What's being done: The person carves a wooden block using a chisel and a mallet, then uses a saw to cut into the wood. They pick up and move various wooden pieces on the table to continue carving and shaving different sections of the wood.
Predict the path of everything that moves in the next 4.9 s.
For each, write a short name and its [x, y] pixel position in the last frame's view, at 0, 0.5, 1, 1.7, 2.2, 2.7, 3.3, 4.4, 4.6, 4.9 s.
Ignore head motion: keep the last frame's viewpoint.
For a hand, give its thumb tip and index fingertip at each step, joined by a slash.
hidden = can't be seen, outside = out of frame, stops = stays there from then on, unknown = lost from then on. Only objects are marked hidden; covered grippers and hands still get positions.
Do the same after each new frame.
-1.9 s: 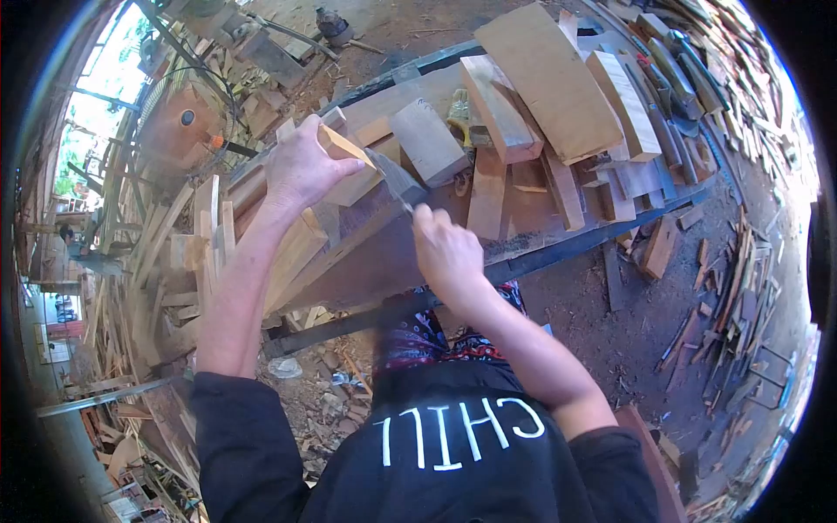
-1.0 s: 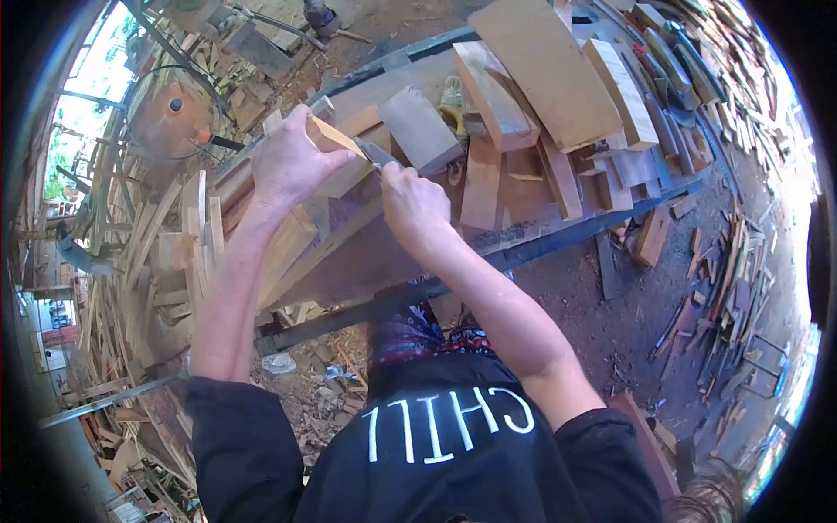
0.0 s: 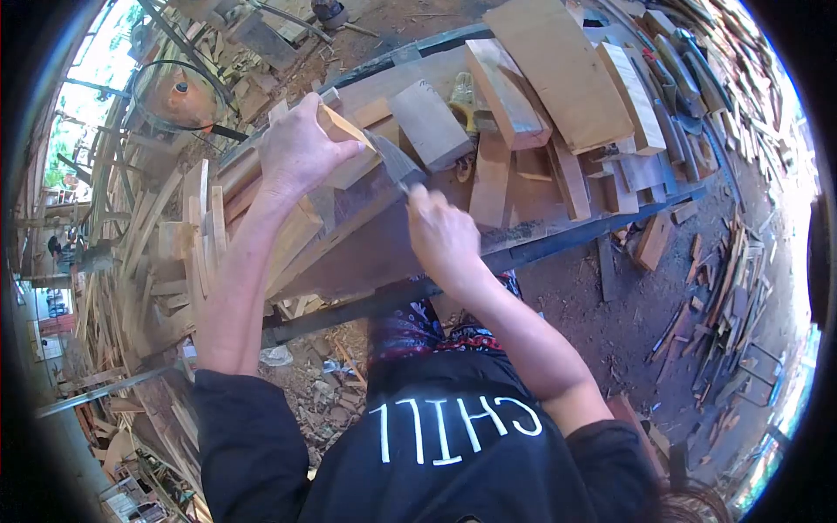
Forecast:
small yellow wooden block: [345, 132] [355, 149] [365, 185] [362, 168] [362, 168] [358, 167] [344, 164] [330, 154] [286, 142] [309, 150]
narrow hand saw: [399, 165] [365, 128] [442, 156] [450, 129] stops
wooden-handled chisel: hidden hidden hidden hidden [696, 149] [679, 141] [712, 212] [439, 116] [351, 71] [240, 45]
left hand: [354, 144]/[317, 117] [366, 164]/[333, 137] [383, 225]/[368, 196] [381, 213]/[372, 180] [380, 210]/[372, 180] [382, 212]/[373, 180] [369, 203]/[362, 174] [351, 202]/[333, 153] [285, 182]/[265, 132] [308, 166]/[291, 125]
right hand: [418, 209]/[424, 205] [401, 162]/[411, 168] [472, 224]/[486, 223] [469, 192]/[486, 165] [672, 197]/[685, 190] [678, 165]/[688, 170] [707, 259]/[691, 246] [541, 143]/[539, 183] [444, 84]/[474, 120] [261, 85]/[323, 74]

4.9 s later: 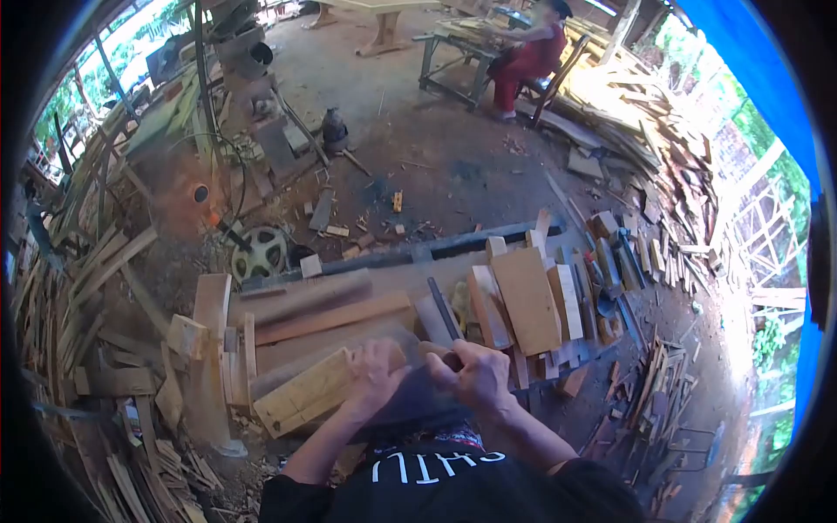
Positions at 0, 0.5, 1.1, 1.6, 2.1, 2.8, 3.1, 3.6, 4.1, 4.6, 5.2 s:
wooden-handled chisel: [442, 356] [429, 311] [465, 312] [426, 325] [392, 335] [383, 339] [384, 339] [388, 339] [388, 336] stops
wide thick wooden slab: [527, 299] [527, 299] [527, 299] [527, 299] [527, 299] [561, 279] [567, 287] [571, 295] stops
long curved wooden beam: [497, 325] [497, 325] [497, 325] [497, 325] [497, 325] [497, 325] [497, 325] [499, 311] [512, 290] [487, 261] [420, 239]
left hand: [399, 369]/[391, 342] [399, 364]/[386, 343] [399, 363]/[385, 346] [402, 360]/[390, 339] [413, 337]/[407, 328] [413, 333]/[404, 333] [413, 331]/[402, 332] [417, 330]/[405, 333] [421, 331]/[408, 336] [416, 336]/[406, 337] [414, 338]/[409, 336]
right hand: [432, 362]/[453, 358] [403, 306]/[413, 313] [440, 293]/[445, 308] [405, 324]/[415, 318] [443, 331]/[470, 294] [543, 297]/[577, 270] [555, 295]/[580, 275] [506, 372]/[523, 354] [513, 356]/[521, 352] [508, 354]/[531, 313] [522, 356]/[523, 327]

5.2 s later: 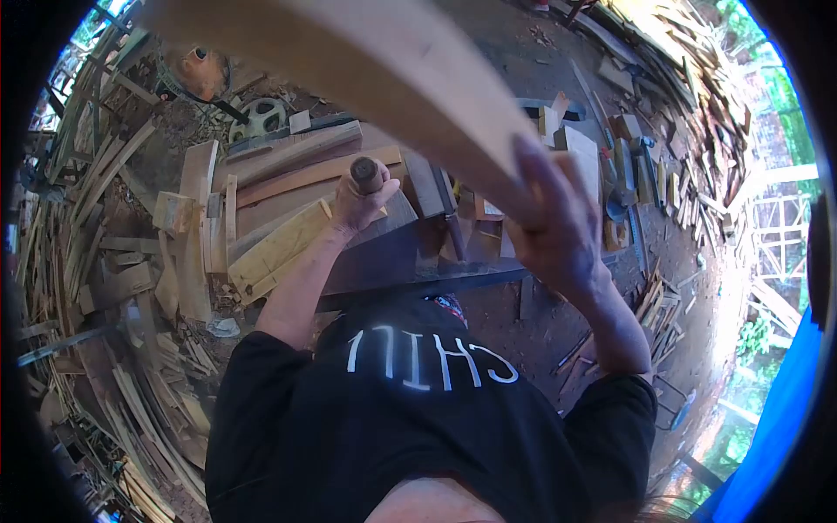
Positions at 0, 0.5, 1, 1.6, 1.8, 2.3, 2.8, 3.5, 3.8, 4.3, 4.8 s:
wooden-handled chisel: [366, 174] [363, 177] [368, 185] [366, 159] [377, 167] [390, 184] [389, 180] [365, 168] [382, 164] [388, 139] [386, 165]
long curved wooden beam: [418, 92] [455, 92] [381, 142] [510, 144] [487, 159] [426, 163] [456, 145] [508, 165] [487, 184] [473, 197] [481, 200]
left hand: [393, 184]/[388, 182] [396, 186]/[387, 186] [399, 184]/[390, 184] [408, 171]/[389, 174] [413, 180]/[394, 183] [420, 187]/[406, 189] [414, 192]/[401, 194] [405, 167]/[391, 171] [415, 166]/[398, 170] [415, 143]/[399, 147] [420, 156]/[406, 167]
right hand: [508, 201]/[506, 137] [503, 214]/[527, 148] [495, 234]/[487, 178] [490, 260]/[514, 217] [489, 266]/[519, 225] [483, 252]/[501, 204] [500, 248]/[527, 195] [499, 256]/[527, 221] [484, 266]/[506, 232] [479, 263]/[495, 234] [505, 256]/[507, 229]

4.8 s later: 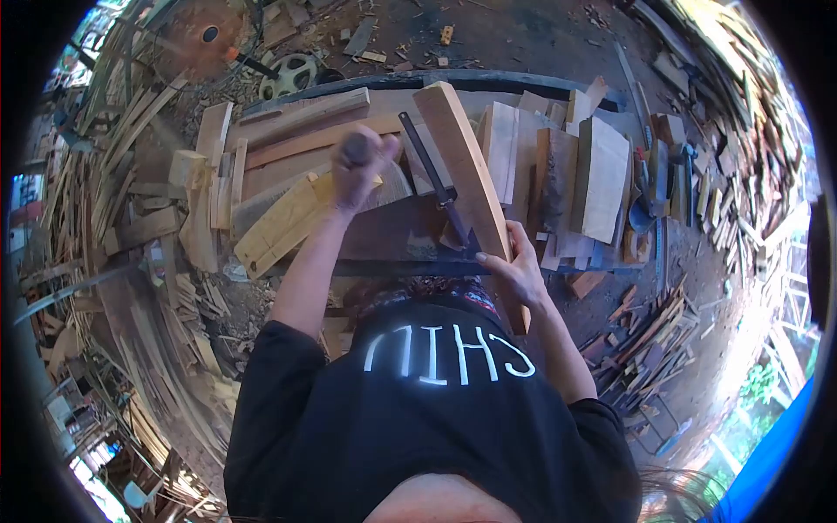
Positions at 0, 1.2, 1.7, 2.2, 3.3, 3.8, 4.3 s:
wooden-handled chisel: [356, 149] [330, 151] [332, 151] [339, 154] [352, 152] stops
long curved wooden beam: [471, 190] [484, 174] [406, 102] [336, 92] [512, 148] [540, 160] [514, 150]
left hand: [394, 140]/[378, 151] [374, 150]/[362, 152] [375, 151]/[361, 154] [374, 153]/[362, 161] [382, 156]/[370, 158] stops
right hand: [480, 259]/[496, 226] [502, 241]/[513, 207] [465, 210]/[482, 141] [445, 211]/[454, 122] [508, 203]/[535, 179] [531, 192]/[561, 165] [442, 212]/[452, 202]

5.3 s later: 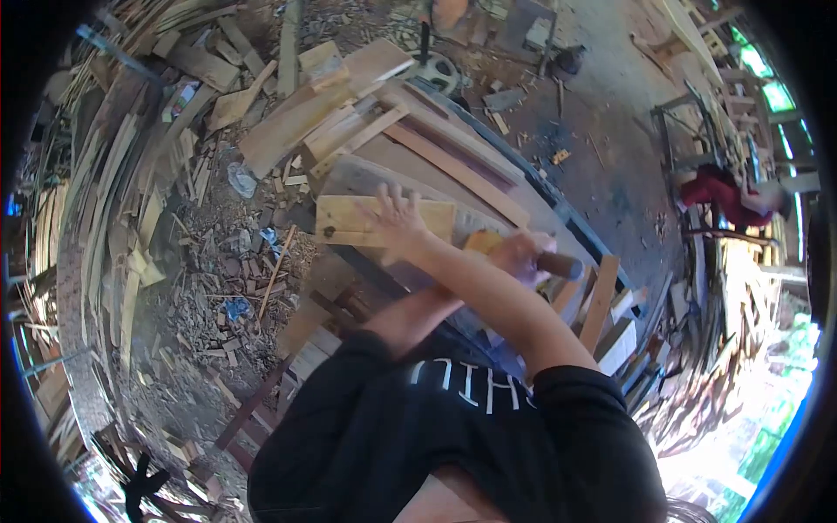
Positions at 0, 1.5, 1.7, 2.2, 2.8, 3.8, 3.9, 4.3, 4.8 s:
wooden-handled chisel: [555, 264] [591, 276] [591, 304] [570, 246] [562, 251] [539, 243] [542, 245] [547, 255] [554, 248]
long curved wooden beam: [599, 303] [598, 329] [598, 329] [599, 336] [573, 318] [619, 291] [668, 284] [610, 296] [621, 303]
left hand: [545, 268]/[546, 258] [597, 294]/[589, 284] [591, 313]/[591, 303] [588, 261]/[572, 261] [579, 264]/[565, 264] [551, 263]/[544, 257] [551, 265]/[543, 259] [548, 268]/[554, 252] [566, 267]/[555, 264]
right hand: [388, 250]/[355, 198] [573, 352]/[604, 344] [574, 353]/[603, 344] [573, 355]/[599, 347] [548, 355]/[575, 338] [596, 360]/[623, 331] [627, 374]/[660, 345] [586, 358]/[608, 338] [585, 371]/[602, 343]

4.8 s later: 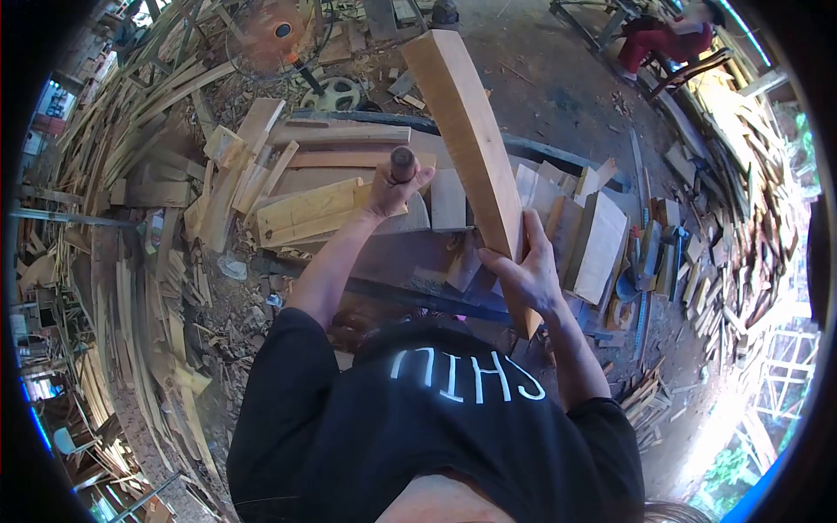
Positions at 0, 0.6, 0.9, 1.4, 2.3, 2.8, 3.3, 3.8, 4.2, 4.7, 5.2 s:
wooden-handled chisel: [403, 163] [412, 151] [393, 153] [394, 161] [398, 164] [402, 160] [447, 160] [411, 164] [422, 155] [390, 174] [447, 161]
long curved wooden beam: [480, 163] [486, 169] [471, 148] [447, 110] [459, 110] [491, 154] [508, 201] [555, 214] [553, 204] stops
left hand: [430, 172]/[417, 176] [437, 162]/[423, 168] [418, 171]/[409, 170] [416, 179]/[407, 175] [420, 178]/[411, 175] [427, 171]/[412, 171] [471, 168]/[459, 165] [434, 163]/[425, 169] [432, 167]/[418, 167] [425, 184]/[404, 171] [414, 197]/[395, 179]
right hand: [485, 254]/[505, 218] [489, 266]/[509, 227] [487, 243]/[517, 201] [475, 207]/[499, 161] [467, 206]/[501, 149] [492, 234]/[518, 205] [508, 273]/[529, 248] [541, 261]/[566, 251] [527, 240]/[555, 218] [381, 146]/[390, 151] [480, 131]/[481, 138]

